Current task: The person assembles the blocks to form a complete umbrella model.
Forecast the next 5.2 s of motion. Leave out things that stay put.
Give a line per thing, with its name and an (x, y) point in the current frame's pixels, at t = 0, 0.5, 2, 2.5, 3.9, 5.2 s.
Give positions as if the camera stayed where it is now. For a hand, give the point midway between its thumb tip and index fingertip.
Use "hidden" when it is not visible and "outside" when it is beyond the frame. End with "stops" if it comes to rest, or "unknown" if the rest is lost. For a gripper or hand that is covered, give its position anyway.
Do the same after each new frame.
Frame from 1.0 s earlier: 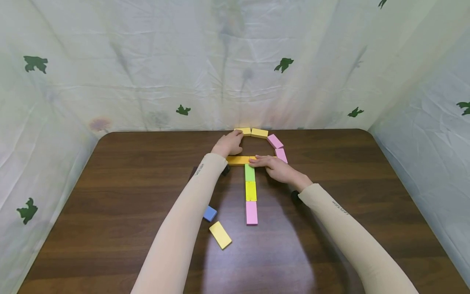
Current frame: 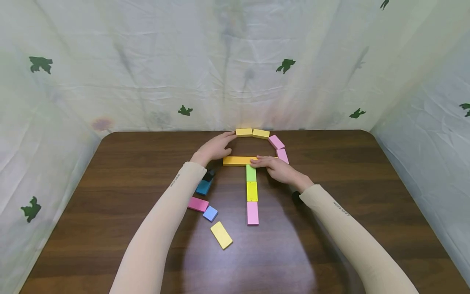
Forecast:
dark brown block: hidden hidden (195, 177) (197, 171) (223, 148) (227, 142)
left hand: (227, 142) (213, 156) (193, 177) (194, 171) (219, 147) (219, 148)

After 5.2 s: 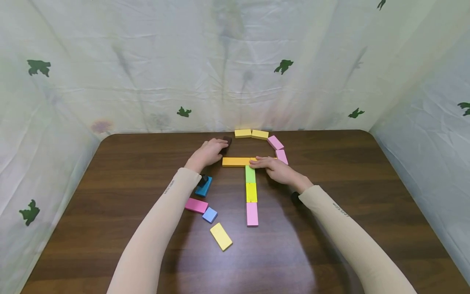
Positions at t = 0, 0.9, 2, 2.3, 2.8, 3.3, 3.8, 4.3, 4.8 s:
left hand: (218, 149) (220, 146) (217, 146) (217, 146) (217, 145) (214, 146) (213, 147) (209, 152) (204, 177)

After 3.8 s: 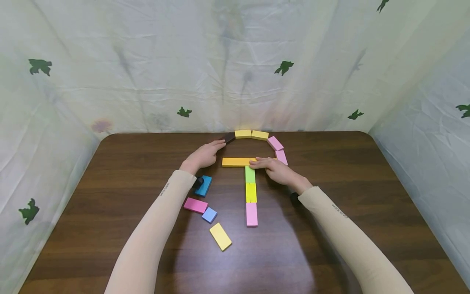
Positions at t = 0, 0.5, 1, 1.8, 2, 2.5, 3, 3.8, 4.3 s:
teal blue rectangular block: (203, 186) (203, 186) (203, 186) (204, 182) (205, 182) (207, 175) (212, 165) (217, 156) (218, 153)
left hand: (214, 148) (209, 152) (204, 177) (200, 183) (201, 182) (203, 175) (208, 164) (213, 155) (214, 154)

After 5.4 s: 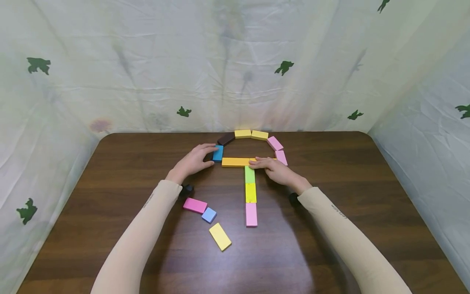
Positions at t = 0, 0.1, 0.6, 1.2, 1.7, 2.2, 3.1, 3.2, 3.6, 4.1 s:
yellow rectangular block: (220, 237) (220, 237) (220, 237) (220, 237) (220, 237) (223, 240) (237, 242) (239, 244) (244, 242) (244, 239)
left hand: (209, 156) (208, 157) (203, 172) (209, 210) (213, 232) (216, 237) (231, 247) (232, 248) (237, 246) (238, 243)

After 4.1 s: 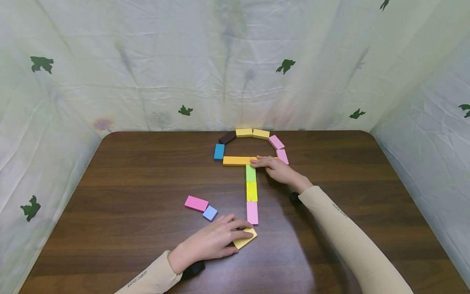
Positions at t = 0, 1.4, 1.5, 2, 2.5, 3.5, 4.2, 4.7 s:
hot pink rectangular block: (197, 203) (197, 203) (197, 203) (197, 203) (198, 205) (198, 203) (216, 226) (218, 241)
left hand: (239, 241) (236, 238) (232, 233) (201, 208) (193, 206) (192, 204) (208, 224) (211, 239)

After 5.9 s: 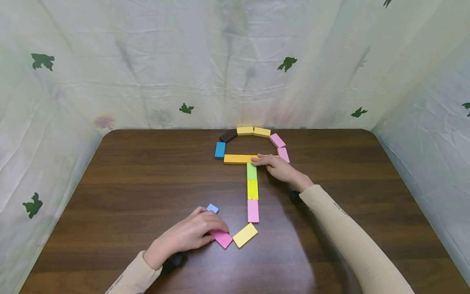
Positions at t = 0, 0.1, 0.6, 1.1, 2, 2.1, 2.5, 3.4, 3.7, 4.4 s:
small light blue square block: (213, 209) (213, 209) (213, 209) (212, 214) (209, 221) stops
left hand: (215, 235) (215, 233) (206, 218) (206, 218) (205, 223) (205, 223) (207, 225) stops

